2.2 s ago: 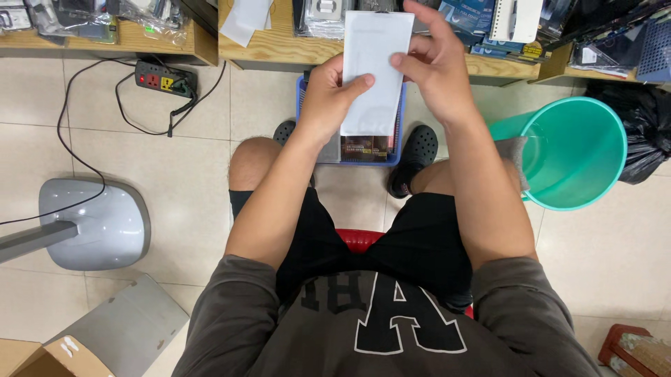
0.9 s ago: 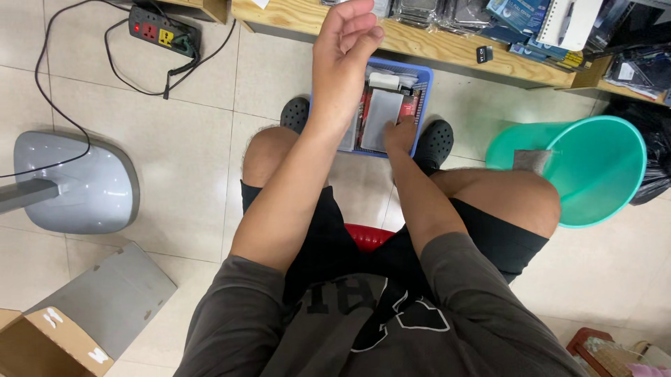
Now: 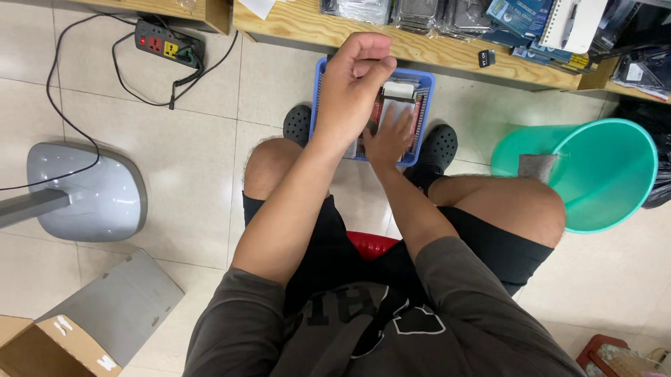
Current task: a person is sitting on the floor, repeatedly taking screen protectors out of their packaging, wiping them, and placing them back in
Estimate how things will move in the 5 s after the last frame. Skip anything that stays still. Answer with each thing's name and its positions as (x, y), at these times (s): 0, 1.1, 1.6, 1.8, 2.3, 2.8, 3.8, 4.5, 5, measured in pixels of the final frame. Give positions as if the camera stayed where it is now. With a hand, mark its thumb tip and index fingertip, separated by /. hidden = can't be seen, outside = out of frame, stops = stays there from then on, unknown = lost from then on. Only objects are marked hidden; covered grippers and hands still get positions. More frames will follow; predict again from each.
white screen protector sleeve: (395, 117) (395, 158) stops
white screen protector sleeve: (351, 150) (375, 73) (403, 124) (396, 124) (398, 120) (430, 148) (442, 171) (421, 140) (423, 150)
black glass screen protector: hidden hidden hidden hidden (407, 4) (463, 56) (478, 99) (492, 93) (441, 125)
left hand: (390, 58)/(391, 43) (332, 28)/(361, 20) (343, 47)/(445, 50) (344, 60)/(437, 61) (355, 65)/(430, 61) (406, 103)/(446, 101) (425, 126)/(465, 141) (409, 99)/(437, 115) (418, 95)/(468, 119)
right hand: (361, 123)/(390, 104) (393, 80)/(399, 75) (379, 182)/(408, 133) (373, 184)/(392, 144) (377, 165)/(391, 131) (487, 83)/(493, 79) (497, 87)/(499, 86) (575, 46)/(584, 42) (482, 57)/(483, 60)

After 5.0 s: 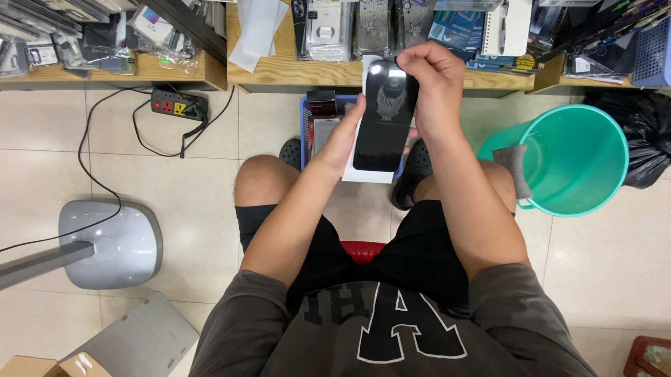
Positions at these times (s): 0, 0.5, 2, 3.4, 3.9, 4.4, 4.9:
white screen protector sleeve: (365, 131) (360, 130) (307, 93) (358, 104) (344, 109) (308, 95) (340, 101)
black glass screen protector: (385, 115) (386, 120) (306, 81) (363, 99) (350, 101) (309, 85) (342, 99)
left hand: (359, 94)/(408, 109) (358, 95)/(410, 106) (262, 61)/(334, 50) (336, 88)/(352, 73) (325, 80)/(365, 69) (270, 65)/(339, 57) (313, 75)/(351, 70)
right hand: (401, 57)/(402, 59) (406, 61)/(406, 63) (333, 176)/(312, 135) (343, 142)/(335, 79) (336, 154)/(331, 90) (328, 187)/(310, 142) (338, 151)/(337, 87)

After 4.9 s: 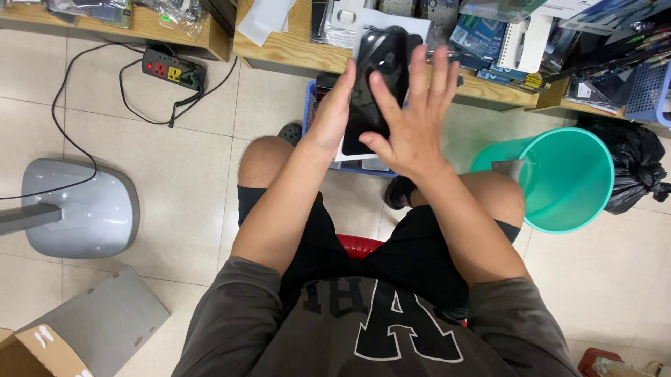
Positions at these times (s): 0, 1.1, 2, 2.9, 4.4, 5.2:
white screen protector sleeve: (372, 92) (366, 88) (320, 77) (376, 93) (400, 91) (366, 87)
black glass screen protector: (375, 90) (368, 78) (325, 56) (379, 81) (423, 73) (463, 102)
left hand: (352, 60)/(387, 61) (337, 53)/(384, 48) (278, 31)/(353, 8) (342, 52)/(396, 58) (409, 96)/(414, 65) (358, 58)/(379, 55)
right hand: (364, 143)/(374, 76) (344, 154)/(341, 94) (370, 137)/(360, 89) (402, 132)/(389, 73) (415, 84)/(434, 44) (533, 58)/(495, 23)

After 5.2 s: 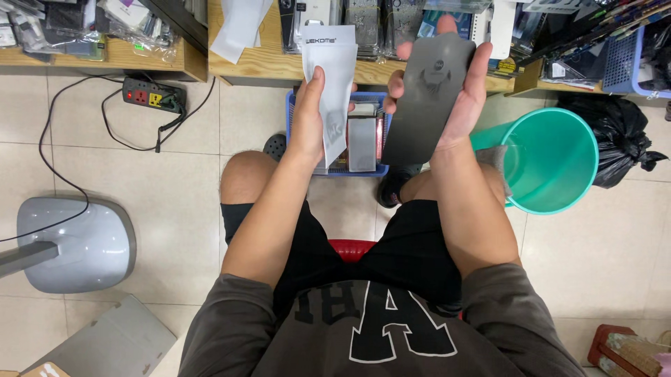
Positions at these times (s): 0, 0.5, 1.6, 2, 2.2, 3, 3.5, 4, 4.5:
white screen protector sleeve: (331, 96) (337, 96) (337, 96) (337, 98) (337, 98) (378, 106) (368, 140) (382, 138) (366, 153)
black glass screen protector: (427, 99) (423, 102) (409, 93) (407, 92) (412, 91) (409, 61) (398, 114) (475, 66) (472, 67)
left hand: (318, 70)/(341, 64) (312, 68)/(354, 69) (315, 68)/(352, 68) (315, 67)/(350, 68) (316, 68)/(351, 69) (386, 110)/(389, 77) (372, 108)/(406, 116) (382, 120)/(392, 113) (382, 117)/(360, 129)
right hand: (487, 50)/(445, 21) (480, 53)/(440, 25) (462, 46)/(418, 16) (458, 41)/(414, 17) (464, 42)/(420, 15) (395, 60)/(412, 32) (468, 51)/(411, 26) (581, 23)/outside (579, 24)/(525, 0)

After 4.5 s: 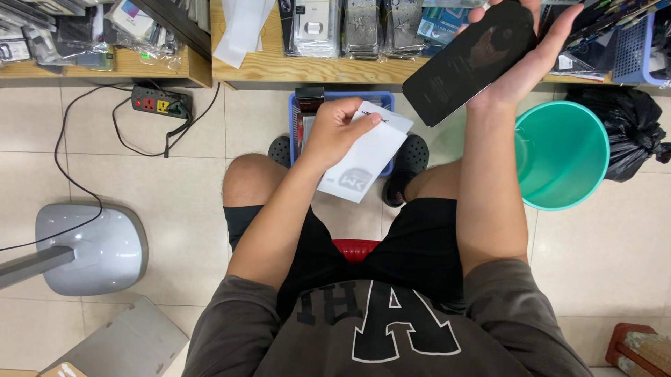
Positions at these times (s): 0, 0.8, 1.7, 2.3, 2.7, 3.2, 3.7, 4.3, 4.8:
white screen protector sleeve: (364, 152) (369, 155) (369, 157) (368, 151) (363, 146) (356, 138) (350, 141) (374, 101) (368, 146)
black glass screen protector: (468, 63) (447, 66) (434, 75) (393, 83) (381, 84) (364, 83) hidden hidden hidden
left hand: (379, 116)/(357, 129) (389, 128)/(386, 130) (388, 124)/(375, 137) (377, 125)/(380, 109) (372, 121)/(371, 102) (363, 113)/(361, 98) (358, 107)/(347, 76) (314, 71)/(305, 52) (318, 70)/(314, 59)
right hand: (575, 14)/outside (553, 20)/(491, 6) (525, 15)/(457, 13) (442, 28)/(393, 38) (422, 41)/(377, 57) (378, 87)/(368, 72) (364, 110)/(354, 90) (388, 99)/(388, 89) (378, 139)/(381, 134)

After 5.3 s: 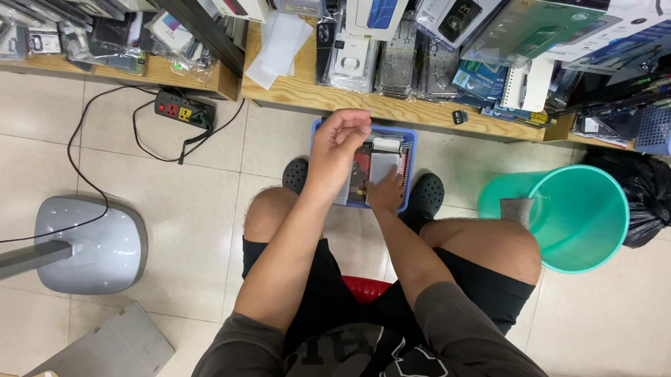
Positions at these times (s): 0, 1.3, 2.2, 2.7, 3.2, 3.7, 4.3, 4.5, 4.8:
white screen protector sleeve: (384, 171) (384, 191) stops
white screen protector sleeve: (343, 188) (346, 168) (346, 128) (360, 222) (365, 220) (360, 225) (380, 252) (392, 270) (457, 296)
black glass screen protector: hidden hidden hidden hidden (369, 63) (364, 60) (375, 65) (380, 73) (444, 131)
left hand: (370, 125)/(369, 114) (352, 117)/(354, 107) (308, 104)/(306, 83) (322, 105)/(387, 106) (329, 108)/(401, 118) (325, 109)/(395, 113) (334, 118)/(403, 125) (342, 123)/(402, 131) (389, 157)/(430, 181)
right hand: (369, 181)/(398, 165) (339, 183)/(350, 185) (360, 143)/(358, 141) (368, 180)/(363, 179) (370, 177)/(374, 168) (363, 185)/(364, 179) (383, 198)/(383, 194) (415, 166)/(412, 159) (487, 129)/(467, 117)

